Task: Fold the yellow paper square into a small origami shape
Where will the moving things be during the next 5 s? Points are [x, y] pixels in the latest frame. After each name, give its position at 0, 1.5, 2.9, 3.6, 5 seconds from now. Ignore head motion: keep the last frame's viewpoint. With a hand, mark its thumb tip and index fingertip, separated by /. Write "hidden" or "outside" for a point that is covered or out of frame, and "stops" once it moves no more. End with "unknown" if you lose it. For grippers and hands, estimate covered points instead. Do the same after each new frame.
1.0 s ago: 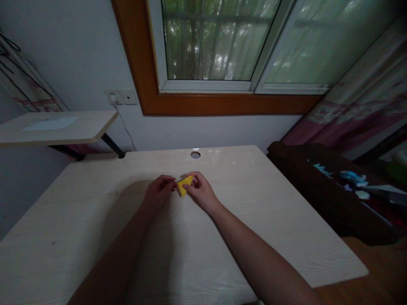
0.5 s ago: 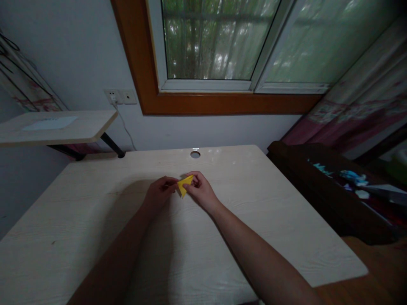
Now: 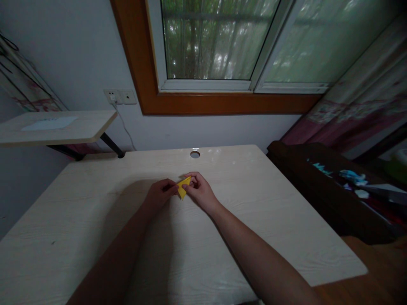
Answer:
folded yellow paper: [182, 186] [181, 185] [180, 184] [179, 184] [176, 179]
left hand: [178, 187]/[177, 189] [176, 185]/[175, 188] [178, 186]/[176, 189] [177, 185]/[176, 188] [172, 181]/[171, 183]
right hand: [184, 185]/[185, 177] [184, 184]/[183, 187] stops

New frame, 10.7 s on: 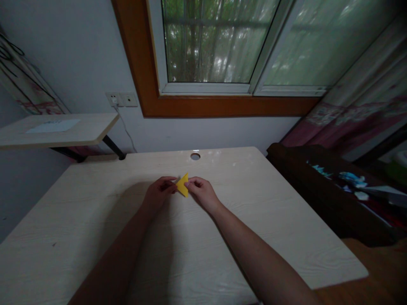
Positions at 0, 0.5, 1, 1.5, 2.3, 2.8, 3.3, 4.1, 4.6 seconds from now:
folded yellow paper: [182, 185] [182, 184] [181, 187] [181, 184] [178, 191] [178, 195] [178, 194] [179, 193] [179, 187]
left hand: [176, 186]/[175, 179] [175, 187]/[175, 181] [177, 188]/[176, 181] [176, 186]/[175, 179] [179, 189]/[178, 182] [178, 190]/[177, 191] [176, 189]/[175, 190] [175, 186]/[175, 187] [170, 181]/[171, 183]
right hand: [186, 184]/[186, 185] [186, 183]/[186, 184] [184, 186]/[184, 186] [185, 185]/[184, 186] [182, 189]/[181, 190] [182, 191]/[180, 192] [183, 190]/[181, 191] [185, 189]/[183, 191] [188, 183]/[187, 184]

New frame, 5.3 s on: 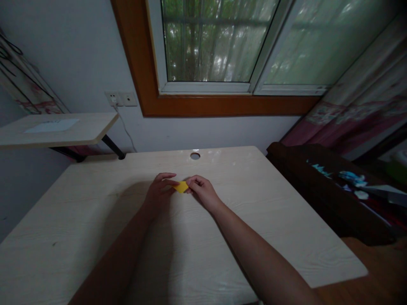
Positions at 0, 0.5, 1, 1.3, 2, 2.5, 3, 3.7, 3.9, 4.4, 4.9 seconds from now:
folded yellow paper: [182, 186] [180, 185] [182, 187] [184, 192] [186, 188] [181, 191] [179, 195] [180, 190] [179, 190] [178, 192] [182, 196]
left hand: [175, 187]/[178, 185] [177, 188]/[178, 180] [178, 189]/[180, 181] [179, 191]/[182, 184] [176, 190]/[181, 186] [175, 189]/[175, 190] [176, 191]/[176, 192] [174, 189]/[173, 192] [174, 188]/[174, 191] [172, 189]/[174, 190] [175, 195]/[176, 195]
right hand: [188, 183]/[187, 184] [186, 184]/[185, 187] [185, 185]/[185, 188] [185, 185]/[183, 188] [187, 182]/[185, 186] [191, 177]/[187, 183] [182, 190]/[180, 192] [192, 184]/[190, 185] [192, 181]/[189, 182] [188, 189]/[185, 189] [192, 191]/[190, 191]

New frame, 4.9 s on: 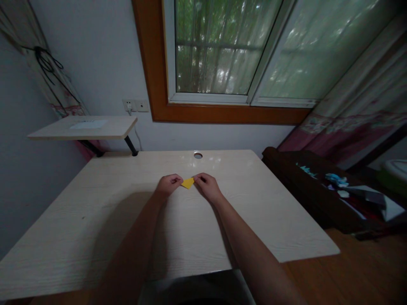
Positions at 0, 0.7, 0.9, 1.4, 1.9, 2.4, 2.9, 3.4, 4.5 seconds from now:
folded yellow paper: [188, 182] [188, 190] [188, 193] [188, 191] [189, 183] stops
left hand: [183, 181]/[183, 182] [185, 187]/[185, 189] [186, 189]/[186, 191] [184, 187]/[186, 189] [181, 182]/[182, 184] [181, 178]/[183, 178] [185, 183]/[186, 183] stops
right hand: [196, 178]/[194, 180] [192, 187]/[190, 187] [192, 188]/[189, 189] [192, 187]/[190, 188] [197, 180]/[195, 181] [197, 179]/[195, 180] [197, 181]/[194, 182] [194, 185]/[191, 185] [202, 178]/[200, 179]

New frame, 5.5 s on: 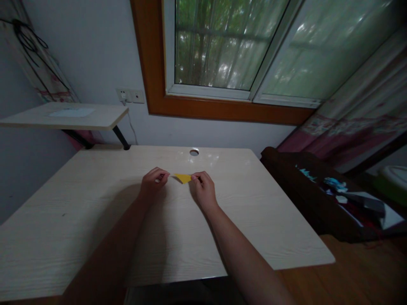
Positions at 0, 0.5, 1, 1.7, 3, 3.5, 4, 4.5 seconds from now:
left hand: [168, 175]/[169, 177] [176, 181]/[178, 182] [175, 180]/[179, 180] [177, 184]/[178, 186] [171, 178]/[172, 182] [172, 176]/[174, 174] [176, 181]/[177, 183] [179, 184]/[181, 185]
right hand: [195, 177]/[192, 179] [188, 178]/[185, 179] [181, 180]/[178, 180] [182, 184]/[180, 183] [196, 173]/[195, 177] [194, 174]/[192, 177] [186, 181]/[184, 179] [183, 185]/[180, 184]

